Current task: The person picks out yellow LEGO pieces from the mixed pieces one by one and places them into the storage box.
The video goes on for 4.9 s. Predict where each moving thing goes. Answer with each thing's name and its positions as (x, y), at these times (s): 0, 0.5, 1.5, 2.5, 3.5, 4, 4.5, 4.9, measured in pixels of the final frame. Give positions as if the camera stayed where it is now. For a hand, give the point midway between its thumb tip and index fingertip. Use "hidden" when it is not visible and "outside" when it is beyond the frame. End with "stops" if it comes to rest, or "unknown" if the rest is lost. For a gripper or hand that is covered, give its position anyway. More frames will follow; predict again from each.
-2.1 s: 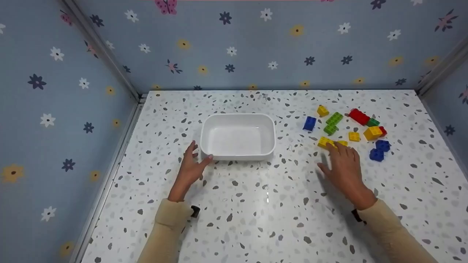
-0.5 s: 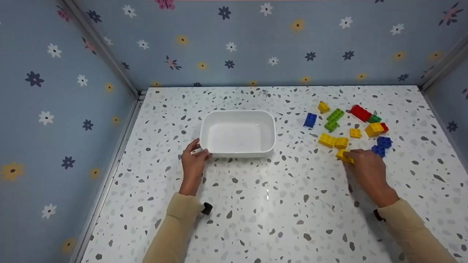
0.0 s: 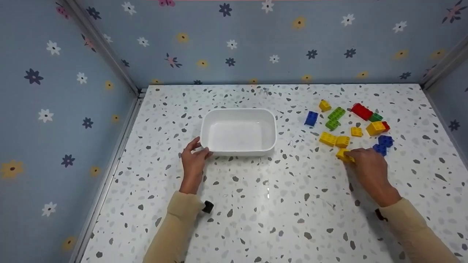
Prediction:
long yellow LEGO brick: (344, 155) (336, 151) (309, 140) (282, 132) (263, 131) (257, 136) (256, 140) (255, 143)
right hand: (340, 154) (332, 150) (304, 140) (277, 132) (259, 130) (254, 134) (251, 137) (251, 137)

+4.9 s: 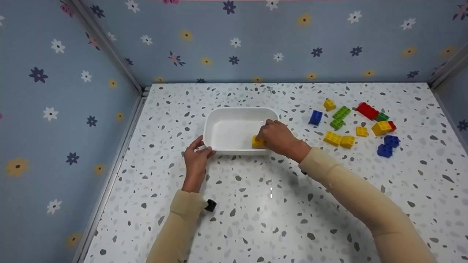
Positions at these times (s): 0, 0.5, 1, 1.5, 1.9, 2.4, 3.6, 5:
right hand: (254, 136) (254, 138) (255, 137) (255, 137) (255, 136) (264, 130) (292, 132) (324, 138)

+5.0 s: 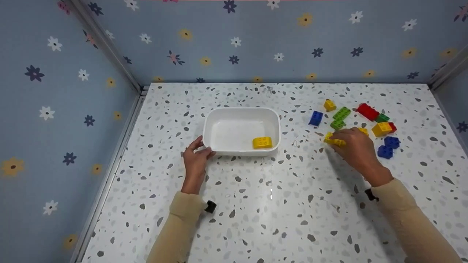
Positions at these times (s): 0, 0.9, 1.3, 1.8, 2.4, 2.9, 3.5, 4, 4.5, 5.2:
small square yellow LEGO brick: hidden (347, 143) (347, 142) (347, 143) (347, 144) (346, 142) (342, 138) (335, 137) (327, 138) (317, 136)
right hand: (324, 139) (340, 141) (342, 142) (344, 142) (344, 142) (345, 139) (339, 137) (331, 137) (324, 138) (315, 136)

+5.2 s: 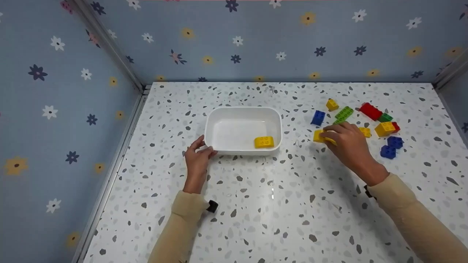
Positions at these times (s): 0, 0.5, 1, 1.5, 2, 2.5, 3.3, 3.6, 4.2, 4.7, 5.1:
small square yellow LEGO brick: (320, 136) (313, 131) (303, 128) (294, 127) (286, 127) (278, 126) (271, 125) (269, 126) (268, 129) stops
right hand: (317, 136) (311, 132) (300, 128) (292, 127) (283, 126) (274, 125) (267, 124) stops

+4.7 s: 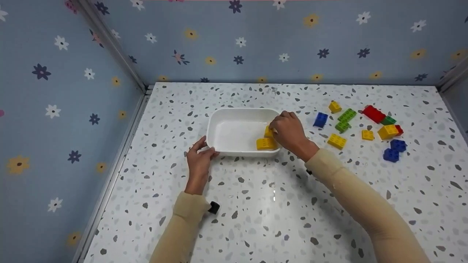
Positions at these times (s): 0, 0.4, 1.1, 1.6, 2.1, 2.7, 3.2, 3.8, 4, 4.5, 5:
right hand: (266, 126) (266, 126) (266, 127) (273, 126) (287, 129) (302, 133) (316, 136) (329, 138) (331, 139) (333, 142) (334, 143)

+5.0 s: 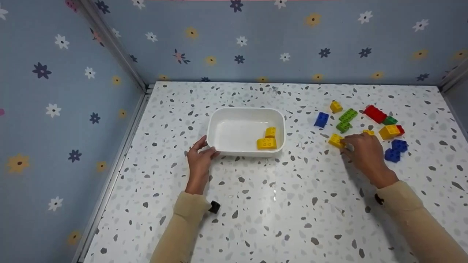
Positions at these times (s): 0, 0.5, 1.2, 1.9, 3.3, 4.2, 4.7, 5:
long yellow LEGO brick: (337, 142) (338, 142) (335, 137) (329, 134) (306, 128) (287, 126) (277, 126) (274, 126)
right hand: (335, 143) (336, 142) (334, 137) (328, 134) (306, 129) (286, 127) (276, 127) (273, 126)

